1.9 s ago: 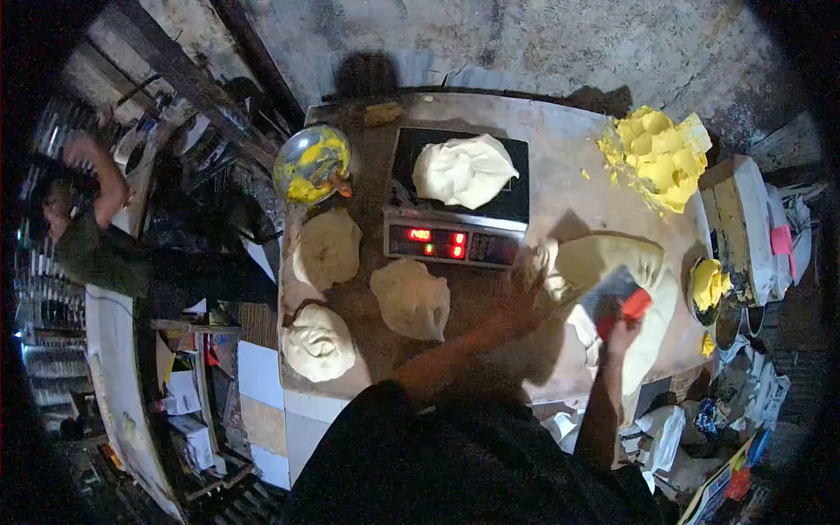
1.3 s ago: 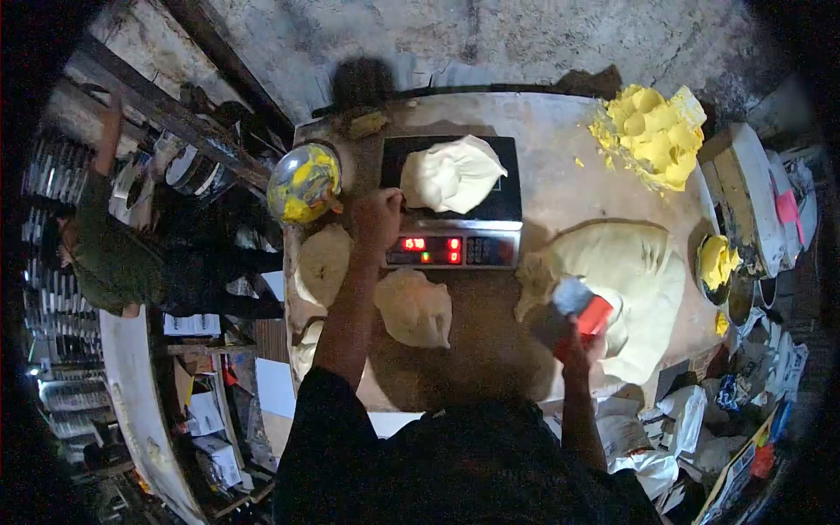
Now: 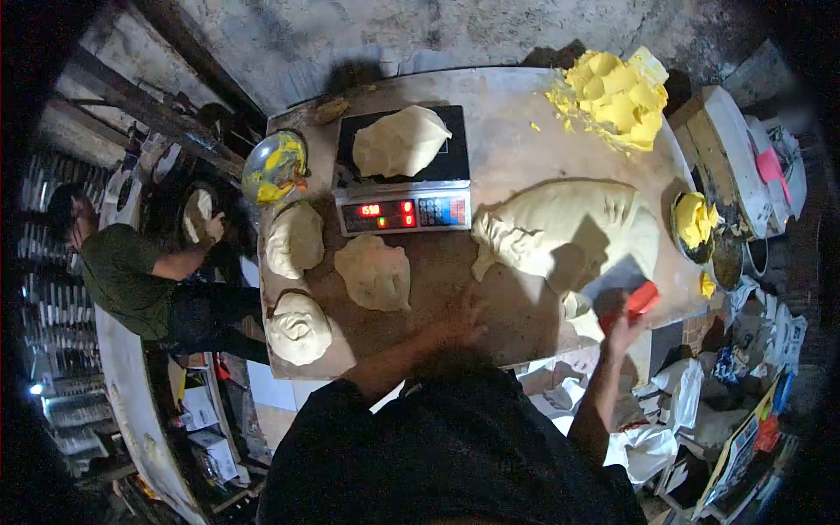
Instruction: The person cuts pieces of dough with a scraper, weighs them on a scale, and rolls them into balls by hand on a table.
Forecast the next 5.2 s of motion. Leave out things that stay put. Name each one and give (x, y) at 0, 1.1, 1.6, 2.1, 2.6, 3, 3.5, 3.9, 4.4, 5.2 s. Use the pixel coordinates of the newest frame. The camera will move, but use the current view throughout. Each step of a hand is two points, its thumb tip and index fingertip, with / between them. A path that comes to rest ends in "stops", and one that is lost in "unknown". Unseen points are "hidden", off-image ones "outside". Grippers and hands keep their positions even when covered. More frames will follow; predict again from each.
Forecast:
red-handled metal dough scraper: (621, 290) (523, 283) (523, 283) (534, 295) (618, 296) (542, 287) (530, 279) (569, 308) (511, 277) (565, 325)
large dough mass: (580, 239) (580, 239) (580, 239) (580, 239) (606, 253) (590, 263) (593, 256) stops
dough portion: (400, 142) (456, 125) (499, 140) (493, 146) stops
dough portion: hidden hidden hidden hidden hidden (487, 283) (490, 289) (491, 295) (414, 143) (398, 142)
left hand: (484, 330)/(486, 302) (376, 165)/(363, 142) (386, 164)/(375, 150) (493, 257)/(487, 237) (549, 260)/(555, 232) (476, 335)/(476, 308) (492, 331)/(479, 283) (498, 320)/(492, 279) (416, 141)/(394, 105) (480, 259)/(487, 241)
right hand: (621, 297)/(635, 292) (469, 111)/(468, 104) (502, 133)/(514, 117) (531, 306)/(558, 301) (602, 308)/(623, 294) (541, 303)/(551, 287) (528, 291)/(525, 280) (557, 324)/(569, 305) (507, 292)/(525, 273) (561, 339)/(581, 324)

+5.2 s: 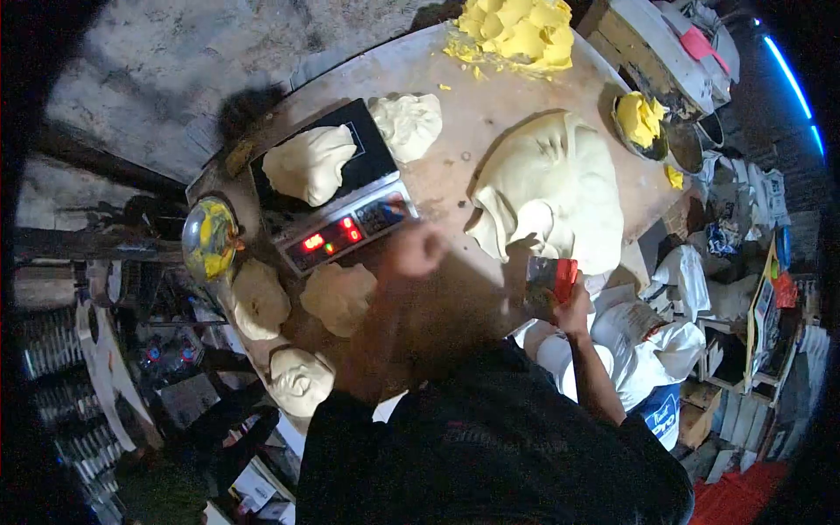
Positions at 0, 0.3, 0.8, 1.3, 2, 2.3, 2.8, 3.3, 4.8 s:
red-handled metal dough scraper: (551, 281) (587, 296) (517, 262) (353, 182) (538, 233) (665, 298) (522, 279) (526, 268) (526, 268)
dough portion: (310, 163) (310, 163) (310, 163) (308, 158) (309, 163) (309, 163) (309, 163) (309, 163) (504, 91)
left hand: (439, 247)/(439, 227) (494, 229)/(480, 217) (445, 247)/(439, 238) (292, 166)/(288, 160) (477, 192)/(426, 141) (499, 264)/(488, 247) (451, 271)/(445, 257) (283, 209)/(257, 192) (510, 109)/(510, 89)
right hand: (552, 292)/(567, 270) (579, 308)/(596, 287) (520, 275)/(531, 255) (367, 192)/(376, 160) (540, 231)/(546, 222) (666, 297)/(675, 291) (523, 288)/(529, 270) (295, 198)/(273, 181) (577, 69)/(572, 65)

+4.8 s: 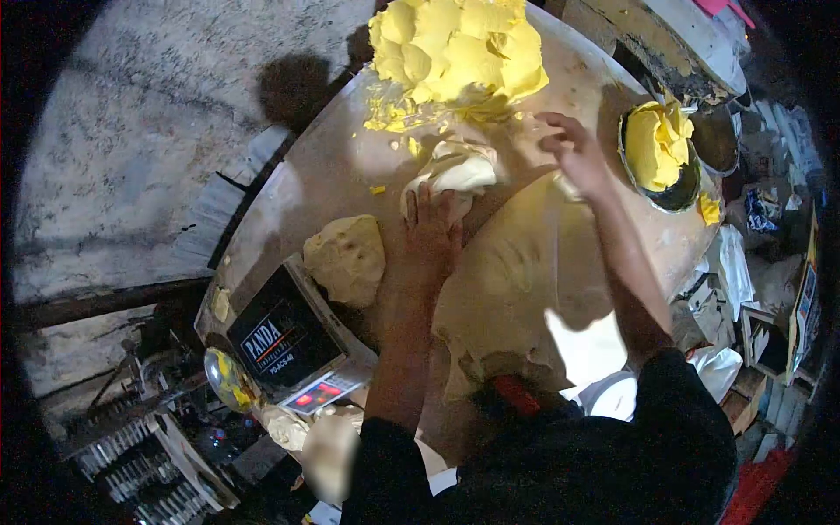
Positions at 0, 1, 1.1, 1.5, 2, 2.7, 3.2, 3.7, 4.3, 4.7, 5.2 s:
red-handled metal dough scraper: (507, 398) (507, 398) (500, 403) (504, 394) (501, 371) (513, 380) (456, 342) (469, 349) (547, 417) (593, 411) (503, 380)
large dough mass: (532, 289) (554, 314) (562, 335) (549, 307) (572, 311) (554, 306) stops
dough portion: hidden hidden hidden hidden (478, 422) (442, 439) (462, 410) (291, 418) (269, 346) stops
left hand: (457, 223)/(450, 193) (546, 431)/(551, 386) (512, 433)/(513, 410) (461, 342)/(475, 334) (497, 418)/(477, 396) (435, 455)/(395, 437) (472, 439)/(459, 417) (290, 451)/(255, 454) (333, 420)/(312, 407) (522, 377)/(510, 364) (484, 417)/(480, 408)
right hand: (546, 136)/(538, 118) (579, 412)/(594, 396) (512, 437)/(522, 415) (506, 430)/(522, 403) (513, 423)/(513, 405) (523, 417)/(522, 401) (475, 380)/(468, 360) (469, 383)/(463, 360) (532, 439)/(545, 431) (583, 444)/(600, 434) (513, 411)/(510, 399)

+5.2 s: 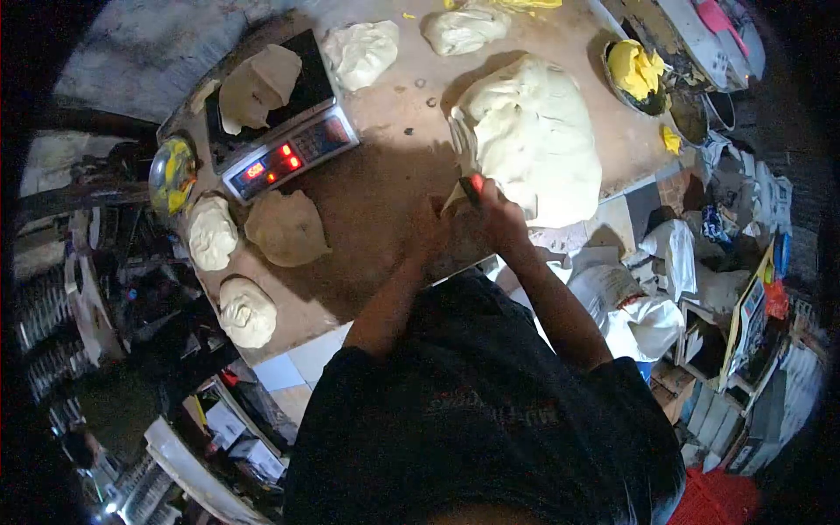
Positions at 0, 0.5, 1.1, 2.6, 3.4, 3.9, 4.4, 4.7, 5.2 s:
red-handled metal dough scraper: (472, 190) (445, 170) (526, 182) (248, 160) (255, 131) (454, 140) (668, 242) (548, 167) (539, 165)
left hand: (455, 201)/(448, 200) (234, 86)/(267, 77) (479, 201)/(477, 200) (191, 158)/(193, 158) (191, 165)/(175, 164) (307, 148)/(271, 103) (485, 209)/(476, 192) (409, 182)/(397, 162) (223, 123)/(218, 120)
right hand: (485, 207)/(486, 187) (451, 191)/(451, 163) (526, 195)/(540, 182) (237, 156)/(236, 131) (245, 137)/(254, 113) (447, 147)/(463, 122) (664, 236)/(675, 237) (547, 172)/(573, 158) (204, 130)/(180, 106)

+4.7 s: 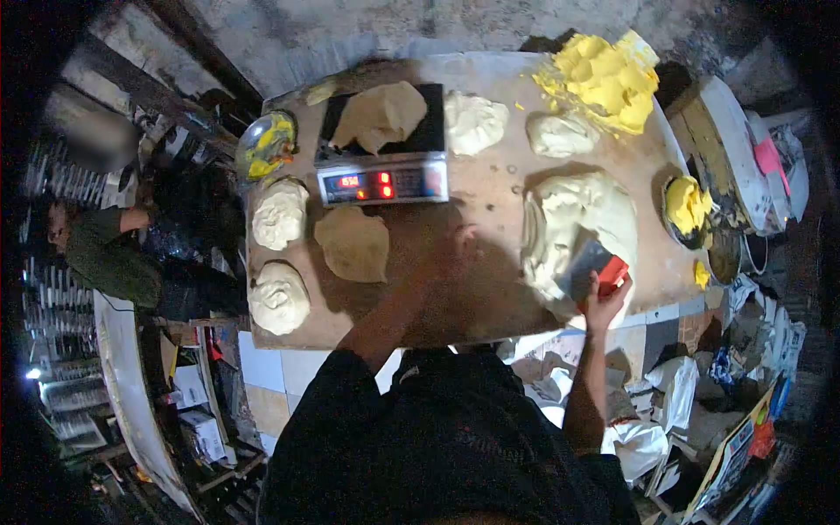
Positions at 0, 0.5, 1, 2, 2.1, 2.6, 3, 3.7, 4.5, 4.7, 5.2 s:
dough portion: (381, 115) (376, 112) (461, 90) (462, 259) stops
dough portion: (353, 243) (353, 243) (353, 243) (353, 243) (343, 245) (364, 281) (348, 239) (341, 310) (357, 260) (360, 284) (344, 290)
left hand: (480, 248)/(477, 228) (346, 126)/(341, 121) (363, 140)/(358, 134) (329, 342)/(326, 336) (305, 349)/(301, 344) (318, 328)/(316, 320) (362, 237)/(349, 218) (340, 351)/(330, 317) (378, 253)/(367, 223) (361, 287)/(355, 279) (340, 344)/(337, 317)
right hand: (593, 275)/(617, 269) (333, 122)/(322, 90) (416, 106)/(417, 102) (380, 270)/(379, 262) (337, 268)/(343, 250) (373, 299)/(369, 298) (374, 225)/(373, 221) (334, 331)/(325, 306) (364, 280)/(376, 260) (378, 292)/(383, 281) (351, 335)/(343, 307)

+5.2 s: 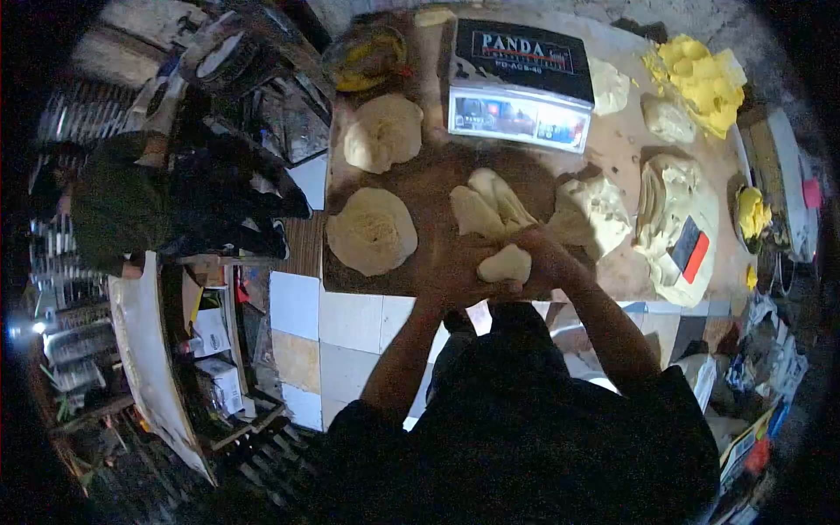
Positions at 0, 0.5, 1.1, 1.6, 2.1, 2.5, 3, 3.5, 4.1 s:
dough portion: (495, 226) (479, 202) (476, 292) (506, 257) (505, 227) (490, 215) (468, 272) (469, 276) (468, 203)
left hand: (520, 290)/(501, 256) (456, 153)/(440, 149) (488, 272)/(478, 262) (511, 298)/(508, 269) (501, 221)/(482, 201) (504, 179)/(484, 152) (480, 266)/(451, 235) (455, 283)/(416, 257) (466, 208)/(435, 200)
right hand: (506, 280)/(497, 246) (507, 157)/(511, 150) (488, 288)/(491, 268) (513, 283)/(517, 262) (482, 193)/(475, 184) (508, 191)/(504, 182) (471, 253)/(466, 236) (463, 243)/(457, 234) (498, 172)/(489, 177)

